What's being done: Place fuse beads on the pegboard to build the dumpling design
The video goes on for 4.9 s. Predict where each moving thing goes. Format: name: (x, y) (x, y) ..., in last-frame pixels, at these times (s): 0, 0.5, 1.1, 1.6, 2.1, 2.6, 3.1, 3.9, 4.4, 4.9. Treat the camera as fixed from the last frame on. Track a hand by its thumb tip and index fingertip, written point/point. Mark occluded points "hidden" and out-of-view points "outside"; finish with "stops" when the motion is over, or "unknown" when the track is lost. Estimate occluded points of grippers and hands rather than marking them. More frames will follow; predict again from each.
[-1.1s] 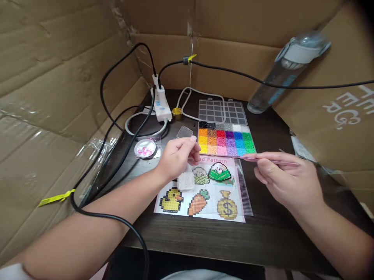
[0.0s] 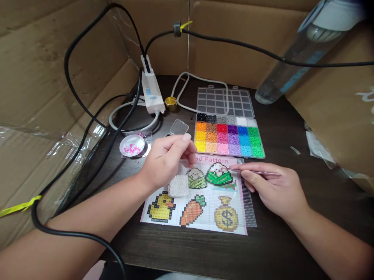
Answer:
pink metal tweezers: (253, 172) (252, 172) (253, 171) (236, 185) (212, 204) (211, 196) (211, 195) (210, 195) (275, 166) (253, 163)

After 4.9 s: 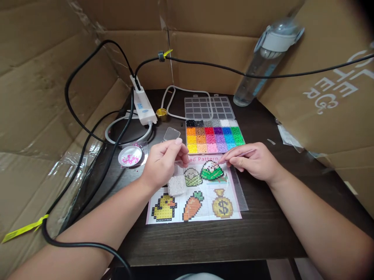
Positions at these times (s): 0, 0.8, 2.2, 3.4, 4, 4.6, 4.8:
pink metal tweezers: (237, 156) (235, 157) (235, 157) (204, 187) (202, 187) (227, 167) (237, 154)
right hand: (227, 160)/(222, 160) (225, 161)/(220, 162) (225, 161)/(220, 161) (194, 188)/(188, 189) (193, 188)/(188, 189) (215, 168)/(211, 166) (227, 155)/(222, 155)

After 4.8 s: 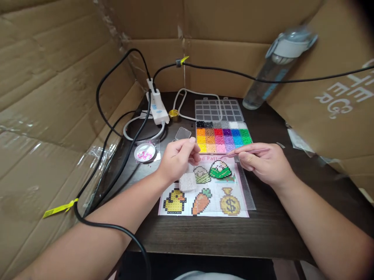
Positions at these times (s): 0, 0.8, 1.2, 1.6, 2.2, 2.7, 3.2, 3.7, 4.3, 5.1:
pink metal tweezers: (247, 153) (244, 155) (243, 156) (243, 156) (243, 156) (217, 181) (213, 187) (211, 187) (230, 172) (243, 155)
right hand: (237, 154)/(231, 153) (234, 157)/(228, 159) (234, 158)/(228, 159) (234, 159)/(228, 160) (236, 158)/(229, 157) (207, 183)/(201, 181) (202, 188)/(195, 187) (201, 188)/(195, 189) (221, 173)/(215, 170) (235, 158)/(229, 158)

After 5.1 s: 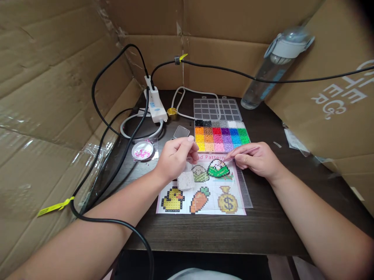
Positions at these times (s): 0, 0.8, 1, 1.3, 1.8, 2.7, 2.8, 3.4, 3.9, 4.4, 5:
pink metal tweezers: (241, 154) (239, 154) (240, 155) (240, 155) (233, 168) (211, 182) (211, 183) (235, 162) (240, 150) stops
right hand: (233, 157)/(227, 157) (232, 158)/(227, 158) (232, 158)/(227, 159) (232, 158)/(227, 158) (223, 170)/(218, 171) (201, 185)/(197, 184) (201, 185)/(197, 184) (225, 164)/(221, 162) (233, 152)/(227, 154) (231, 154)/(225, 155) (230, 155)/(225, 156)

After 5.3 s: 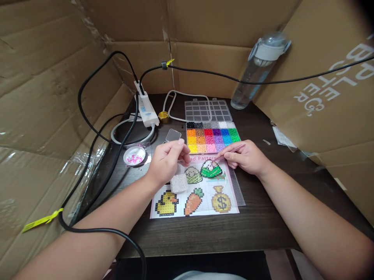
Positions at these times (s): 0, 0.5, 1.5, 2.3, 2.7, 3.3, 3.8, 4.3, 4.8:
pink metal tweezers: (229, 152) (226, 161) (203, 185) (225, 163) (232, 151) stops
right hand: (222, 156)/(217, 157) (218, 164)/(213, 162) (193, 187)/(188, 188) (216, 165)/(212, 164) (227, 153)/(223, 153) (223, 155)/(219, 156) stops

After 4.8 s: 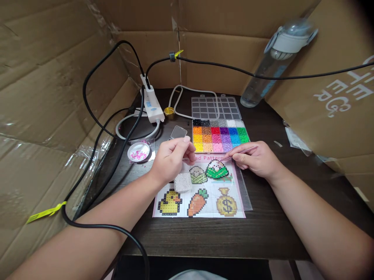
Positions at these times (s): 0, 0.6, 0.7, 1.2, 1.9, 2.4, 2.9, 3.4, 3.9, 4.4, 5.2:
pink metal tweezers: (240, 153) (239, 153) (239, 153) (239, 154) (215, 184) (210, 185) (210, 186) (212, 181) (211, 180) (212, 180) (242, 153)
right hand: (230, 156)/(225, 157) (230, 156)/(224, 157) (230, 156)/(224, 157) (231, 156)/(226, 157) (204, 186)/(197, 183) (198, 188)/(193, 187) (198, 188)/(193, 189) (201, 182)/(196, 181) (200, 182)/(196, 179) (202, 180)/(197, 179) (234, 154)/(229, 154)

